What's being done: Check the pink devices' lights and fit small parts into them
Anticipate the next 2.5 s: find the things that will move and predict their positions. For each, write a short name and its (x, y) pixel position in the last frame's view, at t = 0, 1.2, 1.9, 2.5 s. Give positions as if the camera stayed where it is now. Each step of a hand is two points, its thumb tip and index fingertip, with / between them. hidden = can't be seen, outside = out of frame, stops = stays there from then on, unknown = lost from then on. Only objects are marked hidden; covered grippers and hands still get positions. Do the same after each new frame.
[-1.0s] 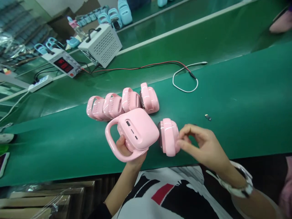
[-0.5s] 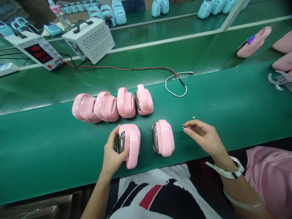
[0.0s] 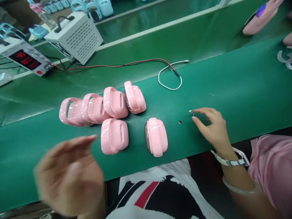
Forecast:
pink speaker with handle: (135, 98) (135, 98) (143, 107) (143, 107)
small black and silver USB plug: (192, 113) (126, 103) (167, 102) hidden
right hand: (192, 118)/(190, 113) (124, 104)/(132, 106) (163, 104)/(170, 103) (156, 97)/(156, 98)

